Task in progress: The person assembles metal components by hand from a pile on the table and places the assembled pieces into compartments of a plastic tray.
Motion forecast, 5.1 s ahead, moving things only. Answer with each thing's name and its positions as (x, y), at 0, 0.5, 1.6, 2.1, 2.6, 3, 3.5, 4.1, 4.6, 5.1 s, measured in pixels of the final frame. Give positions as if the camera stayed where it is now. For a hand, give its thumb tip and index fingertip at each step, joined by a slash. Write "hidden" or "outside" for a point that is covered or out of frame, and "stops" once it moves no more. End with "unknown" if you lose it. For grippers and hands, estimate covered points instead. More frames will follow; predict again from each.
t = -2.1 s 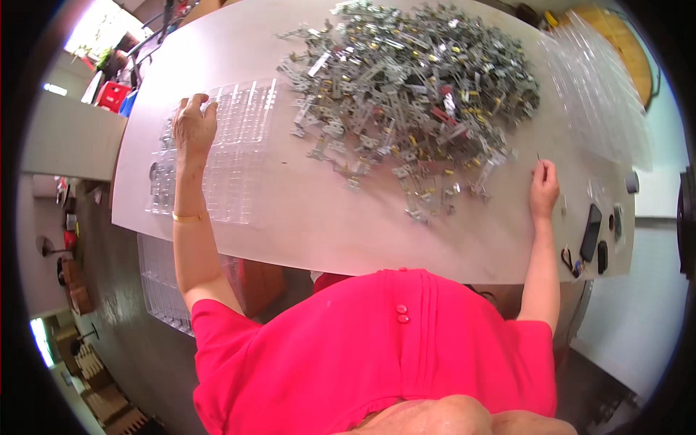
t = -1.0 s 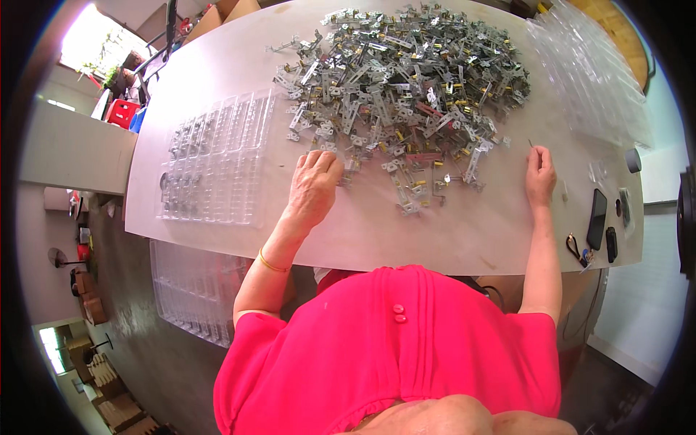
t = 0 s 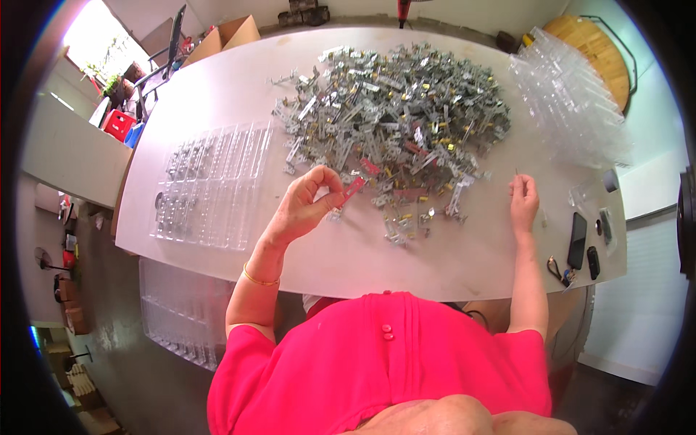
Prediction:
thin metal pin tool: (517, 172) (429, 141) (392, 120) (392, 121) (388, 123) (398, 119) (392, 122) (391, 125) hidden hidden
silver metal bracket: (350, 190) (414, 164) (387, 132) (391, 129) (388, 135) (377, 129) (378, 127) (392, 135) (396, 151) (387, 143)
left hand: (341, 197)/(339, 191) (400, 172)/(398, 159) (368, 118)/(382, 118) (375, 120)/(384, 119) (391, 134)/(384, 126) (361, 115)/(369, 121) (361, 115)/(368, 119) (386, 131)/(378, 129) (395, 152)/(383, 148) (384, 132)/(374, 141)
right hand: (517, 177)/(514, 179) (439, 149)/(437, 145) (402, 125)/(403, 126) (398, 128)/(403, 124) (399, 128)/(401, 123) (407, 129)/(410, 128) (399, 131)/(403, 130) (409, 134)/(399, 126) (402, 139)/(396, 145) (396, 159)/(398, 156)

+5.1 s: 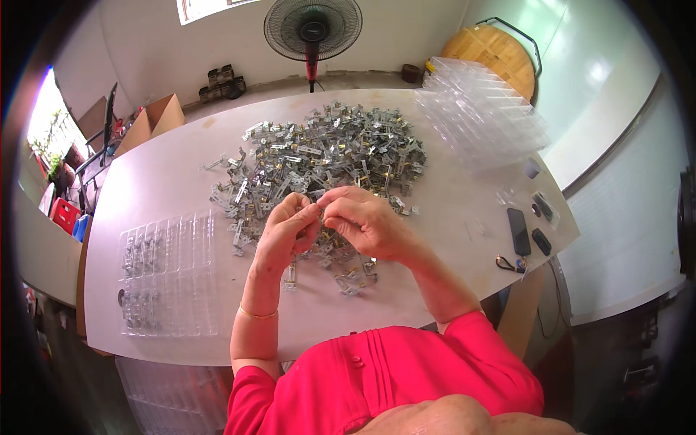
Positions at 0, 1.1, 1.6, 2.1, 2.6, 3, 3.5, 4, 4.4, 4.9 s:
silver metal bracket: (319, 209) (300, 193) (305, 197) (310, 196) (327, 197) (330, 191) (334, 188) (306, 201) (315, 196) (332, 205)
left hand: (314, 202)/(307, 211) (294, 190)/(306, 189) (299, 193)/(310, 200) (306, 197)/(316, 203) (324, 200)/(323, 207) (333, 202)/(327, 201) (345, 205)/(341, 205) (295, 189)/(311, 203) (298, 192)/(313, 206) (323, 211)/(322, 214)
right hand: (330, 223)/(331, 220) (332, 195)/(329, 197) (325, 195)/(325, 193) (327, 197)/(329, 196) (335, 196)/(336, 186) (338, 190)/(335, 190) (348, 183)/(346, 179) (335, 195)/(337, 194) (332, 197)/(334, 196) (339, 201)/(332, 197)

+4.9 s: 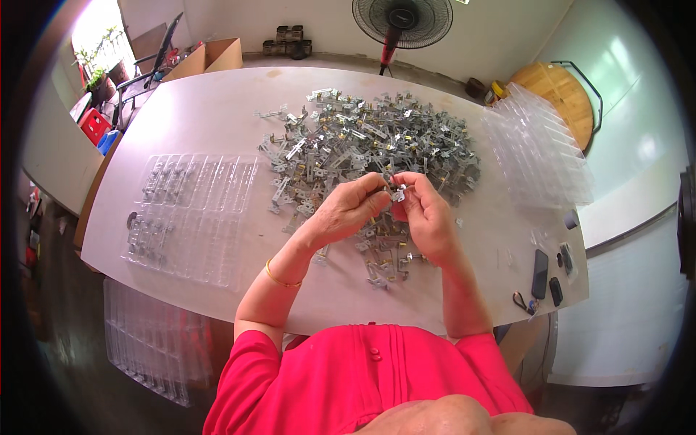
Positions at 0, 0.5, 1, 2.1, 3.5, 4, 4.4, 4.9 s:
silver metal bracket: (396, 192) (393, 194) (391, 195) (383, 188) (385, 179) (384, 180) (388, 181) (381, 178)
left hand: (386, 195)/(382, 197) (395, 215)/(387, 206) (393, 207)/(381, 202) (386, 196)/(395, 173) (367, 181)/(365, 176) (382, 193)/(377, 194) (367, 177)/(372, 184) (367, 178)/(368, 184)
right hand: (404, 190)/(398, 184) (397, 197)/(392, 193) (398, 193)/(396, 193) (394, 191)/(384, 194) (385, 190)/(392, 176) (390, 185)/(394, 181) (410, 178)/(410, 175) (392, 186)/(395, 186)

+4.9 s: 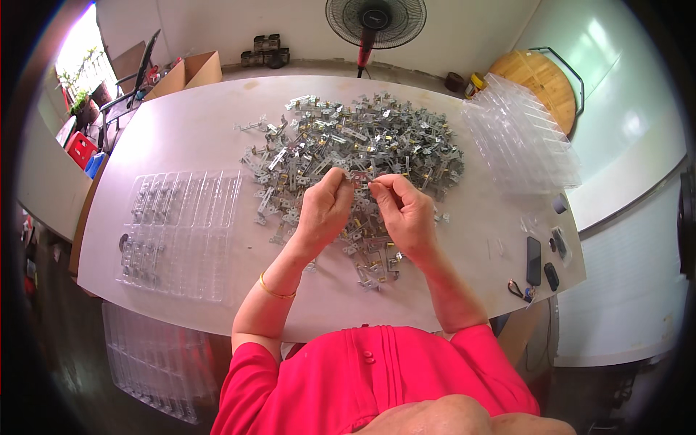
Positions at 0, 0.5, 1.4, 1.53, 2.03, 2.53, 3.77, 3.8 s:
thin metal pin tool: (368, 182) (370, 184) (375, 190) (379, 188) (390, 183) (382, 183) hidden hidden
silver metal bracket: (361, 181) (367, 189) (372, 195) (374, 192) (380, 195) (374, 191) (389, 202) (385, 207)
left hand: (348, 182)/(349, 188) (355, 191)/(357, 187) (362, 198)/(359, 197) (368, 201)/(365, 191) (368, 206)/(369, 201) (364, 192)/(362, 184) (378, 219)/(376, 208) (376, 225)/(375, 215)
right hand: (373, 188)/(376, 187) (381, 191)/(374, 186) (380, 191)/(375, 193) (387, 189)/(383, 191) (398, 182)/(393, 185) (391, 187)/(393, 183) (406, 184)/(401, 180) (402, 188)/(397, 183)

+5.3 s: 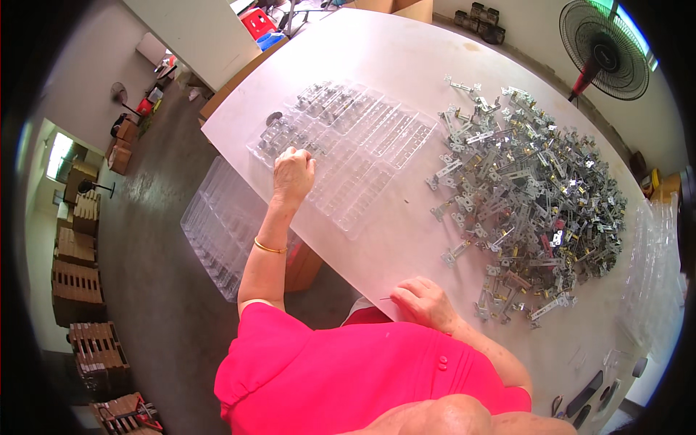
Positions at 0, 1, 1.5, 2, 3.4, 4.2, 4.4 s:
silver metal bracket: (306, 156) (316, 168) stops
left hand: (312, 161)/(308, 160) (308, 269)/(297, 245) unknown
right hand: (403, 301)/(398, 296) (394, 301)/(395, 295) (388, 302)/(393, 298) (392, 299)/(393, 293) (389, 301)/(390, 297) (386, 297)/(379, 285) (392, 295)/(386, 285)

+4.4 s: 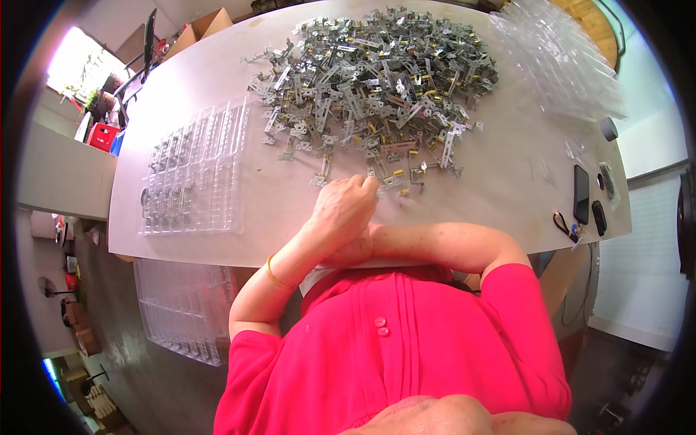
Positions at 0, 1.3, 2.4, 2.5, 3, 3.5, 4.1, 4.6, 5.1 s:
thin metal pin tool: hidden (393, 100) (353, 113) (355, 115) (348, 114) (353, 109) (353, 113) (353, 121) hidden
silver metal bracket: (376, 185) (369, 114) (338, 137) (339, 136) (358, 131) (327, 136) (334, 132) (357, 132) (371, 142)
left hand: (373, 203)/(363, 194) (345, 117)/(336, 108) (332, 116)/(347, 131) (334, 118)/(347, 132) (362, 137)/(358, 138) (317, 115)/(338, 128) (325, 119)/(342, 131) (345, 129)/(352, 143) (364, 144)/(365, 162)
right hand: (310, 252)/(298, 248) (402, 108)/(398, 106) (362, 120)/(362, 111) (363, 121)/(363, 108) (360, 115)/(359, 107) (364, 117)/(366, 113) (364, 119)/(367, 116) (372, 121)/(363, 127) (372, 111)/(375, 114)

